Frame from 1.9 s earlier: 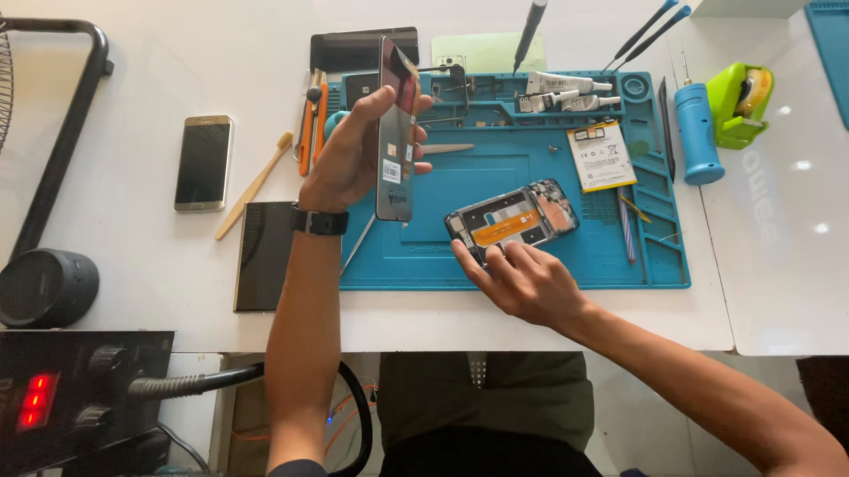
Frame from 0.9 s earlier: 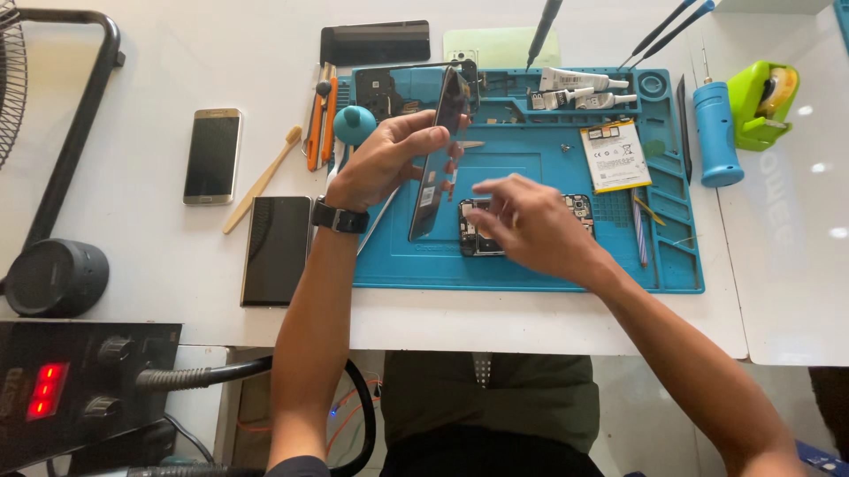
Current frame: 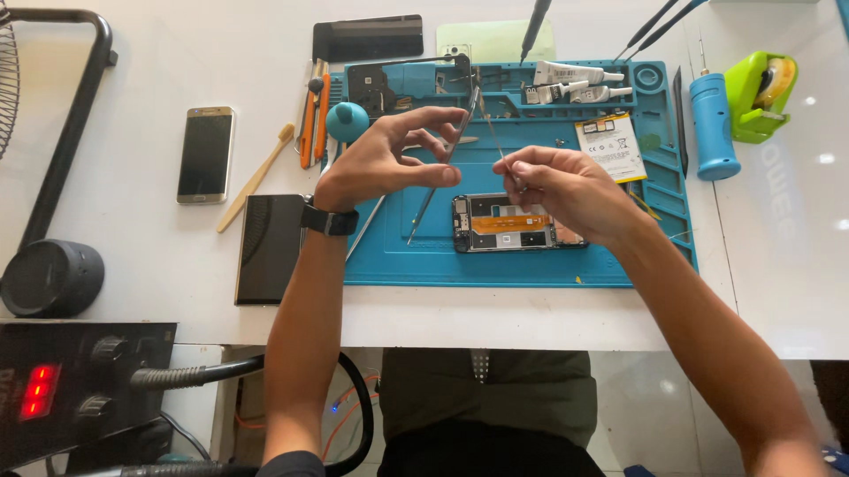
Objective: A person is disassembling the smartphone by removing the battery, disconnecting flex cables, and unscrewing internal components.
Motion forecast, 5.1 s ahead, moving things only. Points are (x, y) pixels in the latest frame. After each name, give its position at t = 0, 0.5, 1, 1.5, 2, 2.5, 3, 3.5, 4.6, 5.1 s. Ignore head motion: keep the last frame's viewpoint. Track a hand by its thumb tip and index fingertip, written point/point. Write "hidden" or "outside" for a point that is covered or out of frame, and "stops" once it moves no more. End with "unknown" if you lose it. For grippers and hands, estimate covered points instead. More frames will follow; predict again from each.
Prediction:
black phone display panel with flex cable: (442, 166) (441, 215) (431, 208) (446, 124) (440, 135) (435, 141) (426, 139) (415, 135) (418, 138) (421, 139)
white battery with yellow edges: (610, 148) (610, 148) (610, 148) (610, 148) (610, 148) (612, 143) (619, 130) (512, 204) (504, 220) (505, 220)
small black SIM tray: (598, 127) (598, 127) (598, 127) (598, 127) (550, 124) (542, 129) stops
left hand: (452, 178)/(465, 111) (456, 261)/(476, 179) (450, 248)/(467, 161) (460, 149)/(439, 55) (450, 163)/(437, 76) (444, 164)/(431, 80) (437, 158)/(426, 76) (424, 149)/(414, 71) (428, 152)/(418, 75) (433, 155)/(423, 78)
right hand: (520, 170)/(497, 173) (565, 193)/(553, 183) (554, 194)/(539, 183) (606, 126)/(599, 106) (554, 123)/(546, 118) (592, 128)/(639, 96) (666, 124)/(675, 126) (543, 219)/(549, 188) (520, 251)/(544, 202) (541, 241)/(550, 197)

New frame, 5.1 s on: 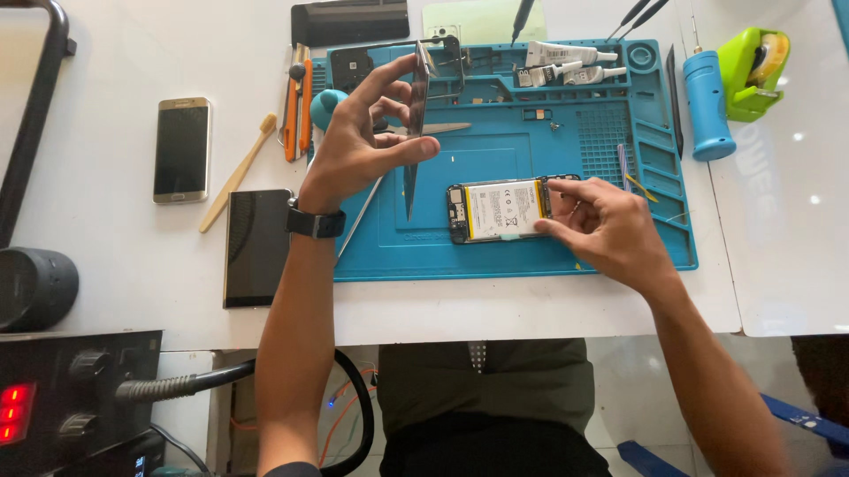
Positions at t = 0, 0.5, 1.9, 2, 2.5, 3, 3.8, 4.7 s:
black phone display panel with flex cable: (415, 127) (422, 135) (442, 212) (438, 213) (440, 215) (439, 216) (429, 219) (441, 218)
white battery with yellow edges: (504, 209) (505, 209) (522, 206) stops
left hand: (429, 144)/(414, 61) (434, 160)/(424, 66) (455, 258)/(478, 169) (450, 260)/(473, 171) (449, 262)/(472, 176) (452, 260)/(466, 181) (376, 186)/(357, 179) (559, 74)/(571, 65)
right hand: (541, 230)/(548, 184) (530, 225)/(517, 196) (555, 182)/(543, 183) (552, 184)/(542, 185) (561, 184)/(549, 182) (567, 181)/(556, 180) stops

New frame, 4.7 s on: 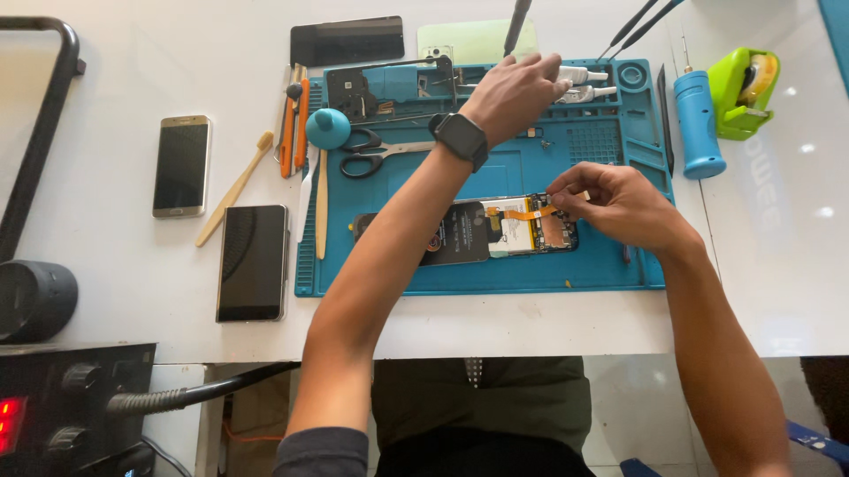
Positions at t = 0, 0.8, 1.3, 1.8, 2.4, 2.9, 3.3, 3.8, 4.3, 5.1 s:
black phone display panel with flex cable: (431, 235) (422, 241) (418, 236) (401, 233) (397, 231) (388, 231) stops
left hand: (550, 93)/(561, 84) (477, 231)/(467, 170) (427, 279)/(432, 204) (403, 276)/(419, 200) (396, 275)/(411, 195) (390, 275)/(403, 197) (386, 273)/(401, 196) (384, 275)/(399, 197) (385, 274)/(400, 194) (387, 276)/(405, 193)
right hand: (555, 198)/(546, 197) (556, 203)/(547, 201) (550, 207)/(540, 200) (543, 215)/(530, 207) (543, 209)/(532, 204) (556, 221)/(542, 208) (553, 223)/(536, 214) (553, 223)/(534, 215) (550, 224)/(536, 218) (547, 233)/(544, 229)

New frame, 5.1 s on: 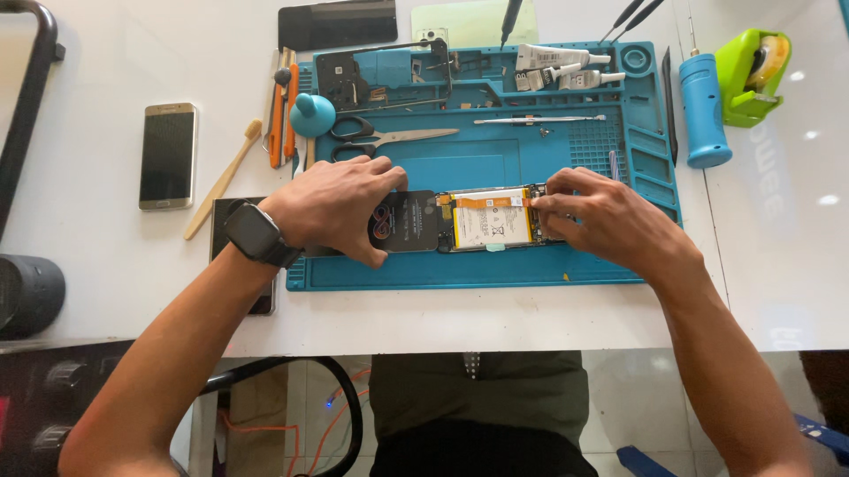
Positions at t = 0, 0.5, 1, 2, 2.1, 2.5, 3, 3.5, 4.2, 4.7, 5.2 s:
left hand: (382, 268)/(400, 182) (379, 264)/(398, 180) (379, 266)/(396, 185) (508, 207)/(511, 207) (507, 208)/(510, 206) (508, 206)/(511, 206) (509, 206)/(510, 205) (510, 205)/(513, 205) stops
right hand: (546, 223)/(543, 219) (553, 216)/(536, 218) (571, 206)/(538, 208) (568, 199)/(538, 196) (570, 197)/(538, 196) (565, 198)/(538, 198) (559, 203)/(536, 203) (562, 203)/(535, 203) (564, 199)/(536, 201) (561, 205)/(537, 203) (568, 210)/(539, 208)

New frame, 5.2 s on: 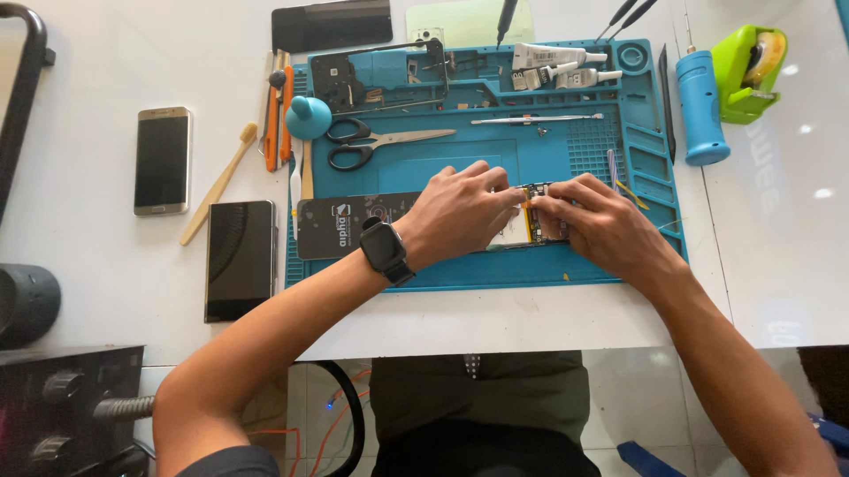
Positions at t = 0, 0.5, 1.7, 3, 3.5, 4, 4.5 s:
left hand: (512, 209)/(515, 204) (513, 205)/(518, 202) (513, 213)/(520, 200) (519, 213)/(528, 189) (519, 212)/(527, 208) (511, 207)/(534, 196) (407, 216)/(409, 163)
right hand: (567, 210)/(538, 208) (554, 215)/(532, 205) (560, 219)/(533, 207) (572, 216)/(540, 209) (574, 205)/(552, 202) (567, 209)/(550, 206) (452, 216)/(442, 203)

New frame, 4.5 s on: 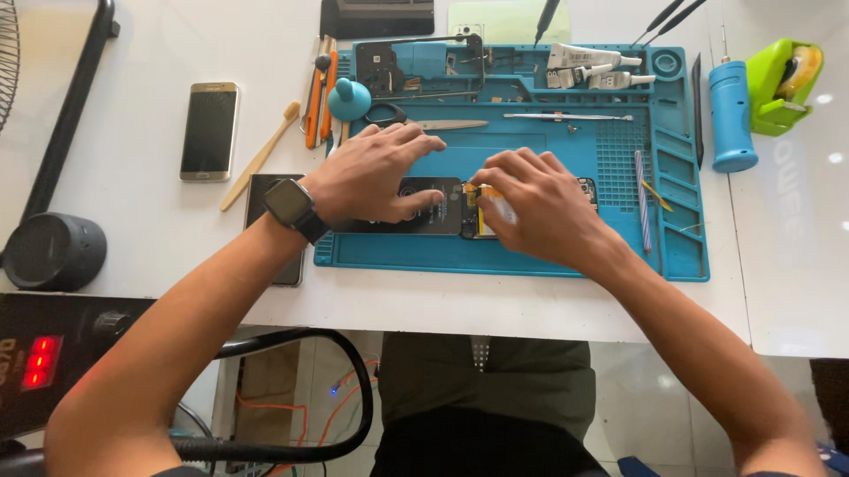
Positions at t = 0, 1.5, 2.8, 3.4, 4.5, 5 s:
teal rubber air blower: (349, 99) (349, 99) (350, 98) (369, 104) (369, 202) (369, 201)
left hand: (441, 197)/(446, 147) (357, 184)/(345, 171) (350, 106)/(350, 56) (369, 107)/(369, 90) (367, 214)/(360, 192) (395, 207)/(384, 162)
right hand: (484, 199)/(475, 186) (397, 244)/(394, 186) (410, 228)/(409, 181) (508, 129)/(507, 110) (540, 121)/(544, 102) (549, 113)/(552, 95)

